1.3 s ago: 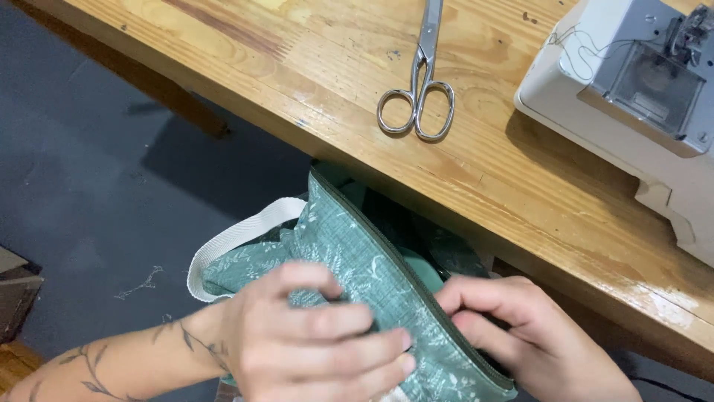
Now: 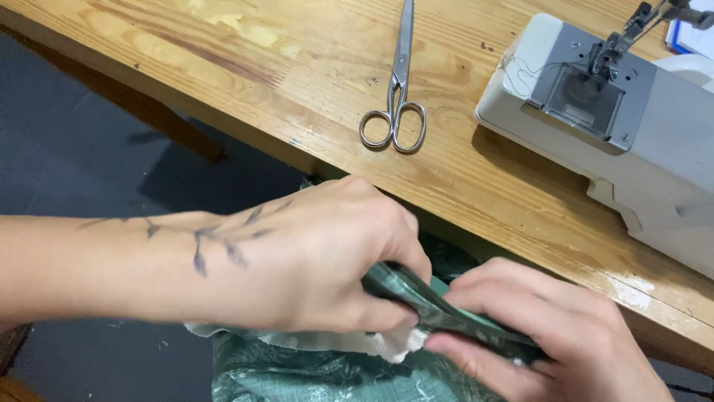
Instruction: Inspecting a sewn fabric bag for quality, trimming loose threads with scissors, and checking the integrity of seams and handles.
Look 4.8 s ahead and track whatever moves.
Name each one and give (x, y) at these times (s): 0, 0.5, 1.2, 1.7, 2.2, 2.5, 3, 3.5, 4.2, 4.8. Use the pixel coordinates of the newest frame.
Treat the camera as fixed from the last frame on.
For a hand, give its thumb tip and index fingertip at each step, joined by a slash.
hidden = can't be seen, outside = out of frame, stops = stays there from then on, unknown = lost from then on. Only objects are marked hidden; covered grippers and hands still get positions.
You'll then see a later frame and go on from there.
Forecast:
green patterned fabric bag: (374, 329) (372, 278) (376, 291) (370, 304) (368, 300) (366, 300) (362, 298) (357, 301) stops
left hand: (407, 328)/(404, 320) (392, 346)/(383, 343) (392, 312)/(379, 321) (393, 341)/(398, 314) (343, 315)/(361, 320) (343, 304)/(360, 310) (338, 324)/(342, 320) (383, 330)/(381, 322) (380, 333)/(394, 317) (364, 318)/(385, 313)

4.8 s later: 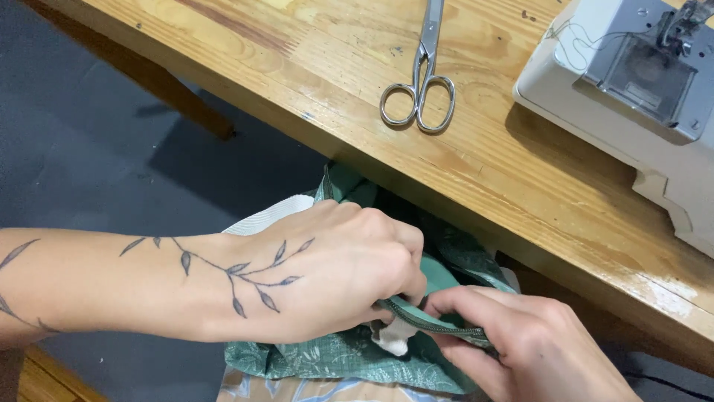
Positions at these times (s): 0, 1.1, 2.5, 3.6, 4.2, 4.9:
green patterned fabric bag: (368, 296) (365, 308) (375, 288) (367, 281) (364, 263) (390, 260)
left hand: (376, 310)/(398, 305) (431, 287)/(454, 279) (420, 303)/(391, 303) (393, 281)/(372, 302) (380, 298)/(390, 313) (410, 309)/(409, 312)
right hand: (434, 345)/(430, 320) (452, 339)/(432, 315) (428, 321)/(414, 313) (422, 306)/(418, 310) (420, 323)/(419, 314) (678, 147)/(683, 136)

